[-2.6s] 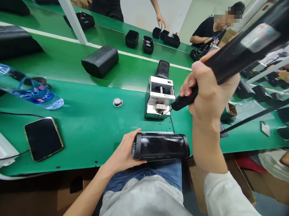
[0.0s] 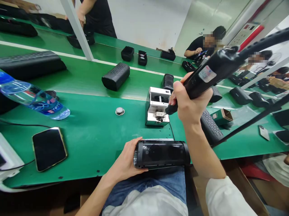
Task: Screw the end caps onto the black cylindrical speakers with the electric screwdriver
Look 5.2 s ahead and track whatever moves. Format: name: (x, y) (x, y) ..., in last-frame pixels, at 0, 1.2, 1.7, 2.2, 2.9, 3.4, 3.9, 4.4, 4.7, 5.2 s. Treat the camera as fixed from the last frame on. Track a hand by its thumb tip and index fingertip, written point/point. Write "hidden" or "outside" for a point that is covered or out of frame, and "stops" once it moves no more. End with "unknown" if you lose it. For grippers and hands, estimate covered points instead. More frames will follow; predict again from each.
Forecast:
black electric screwdriver: (203, 78) (188, 95) hidden hidden (203, 77) (217, 77) (205, 77) (215, 90) (229, 105) (220, 115)
black cylindrical speaker: (162, 154) (160, 154) (149, 147) (162, 153) stops
left hand: (144, 167)/(143, 138) (148, 169)/(143, 139) (151, 170)/(147, 137) (151, 175)/(145, 139) (145, 167)/(142, 138) stops
right hand: (175, 79)/(181, 87) (161, 102)/(171, 98) unknown

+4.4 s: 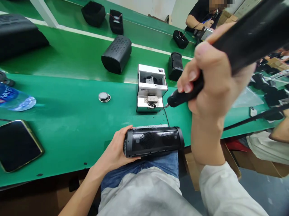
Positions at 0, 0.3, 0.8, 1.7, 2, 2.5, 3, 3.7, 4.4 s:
black electric screwdriver: (237, 51) (259, 79) (233, 96) (269, 86) (282, 19) (214, 25) (213, 37) (218, 36) outside
right hand: (194, 45)/(203, 56) (232, 55)/(261, 57) (194, 100)/(207, 97) (221, 84)/(240, 75) (204, 20)/(213, 44) (167, 29)/(177, 38) (171, 36)/(178, 47) (180, 24)/(182, 47) (242, 50)/(243, 62)

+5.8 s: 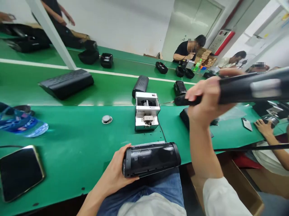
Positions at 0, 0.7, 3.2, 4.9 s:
black electric screwdriver: (235, 90) (184, 83) (203, 117) (153, 193)
black cylindrical speaker: (151, 159) (152, 159) (145, 160) (152, 159)
left hand: (133, 174)/(130, 146) (134, 175)/(131, 146) (132, 170)/(128, 147) (141, 179)/(130, 142)
right hand: (201, 78)/(212, 74) (157, 84)/(164, 90) (182, 118)/(188, 118) unknown

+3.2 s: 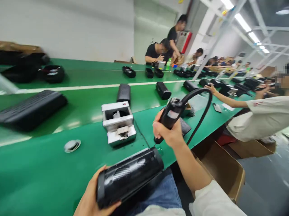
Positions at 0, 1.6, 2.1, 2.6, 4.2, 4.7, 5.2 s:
black electric screwdriver: (168, 119) hidden hidden hidden (146, 150) hidden (148, 202)
black cylindrical speaker: (130, 177) (133, 175) (128, 181) (124, 184) (134, 174) (133, 177) (135, 175)
left hand: (115, 195)/(106, 169) (125, 203)/(104, 165) (127, 200)/(105, 164) (129, 195)/(101, 168) (124, 197)/(101, 168) (124, 199)/(101, 168) unknown

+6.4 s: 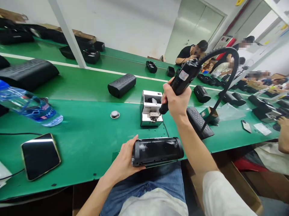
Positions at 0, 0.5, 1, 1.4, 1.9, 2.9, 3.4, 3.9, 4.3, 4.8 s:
black electric screwdriver: (180, 83) (181, 82) (212, 94) (246, 163) (224, 156) (237, 91) (185, 80) (165, 75) (178, 79) (274, 155)
black cylindrical speaker: (158, 151) (157, 151) (157, 151) (157, 150) (156, 153) (157, 150) (156, 151) (149, 151) (156, 150) (154, 149)
left hand: (141, 164)/(137, 135) (141, 163)/(137, 135) (141, 163)/(137, 135) (142, 163)/(136, 134) (141, 163)/(137, 135) (140, 164)/(136, 135) (140, 164)/(136, 135) (140, 157)/(133, 132) (141, 161)/(136, 134) (142, 161)/(135, 134)
right hand: (162, 81)/(168, 85) (162, 79)/(168, 86) (183, 91)/(191, 94) (251, 160)/(262, 150) (191, 154)/(199, 152) (206, 89)/(216, 90) (167, 77)/(172, 82) (149, 79)/(158, 80) (160, 81)/(166, 84) (264, 133)/outside

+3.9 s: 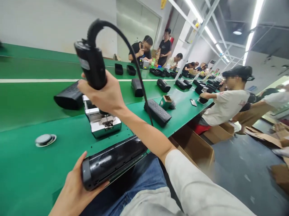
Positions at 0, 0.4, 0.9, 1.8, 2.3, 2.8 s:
black electric screwdriver: (94, 72) (107, 74) (173, 122) (180, 126) (168, 127) (222, 115)
black cylindrical speaker: (115, 161) (120, 157) (120, 157) hidden hidden (132, 136)
right hand: (71, 81)/(85, 79) (85, 80)/(96, 82) (162, 107)/(176, 102) (155, 135)/(160, 132) (152, 140)/(157, 133) (223, 117)/(219, 115)

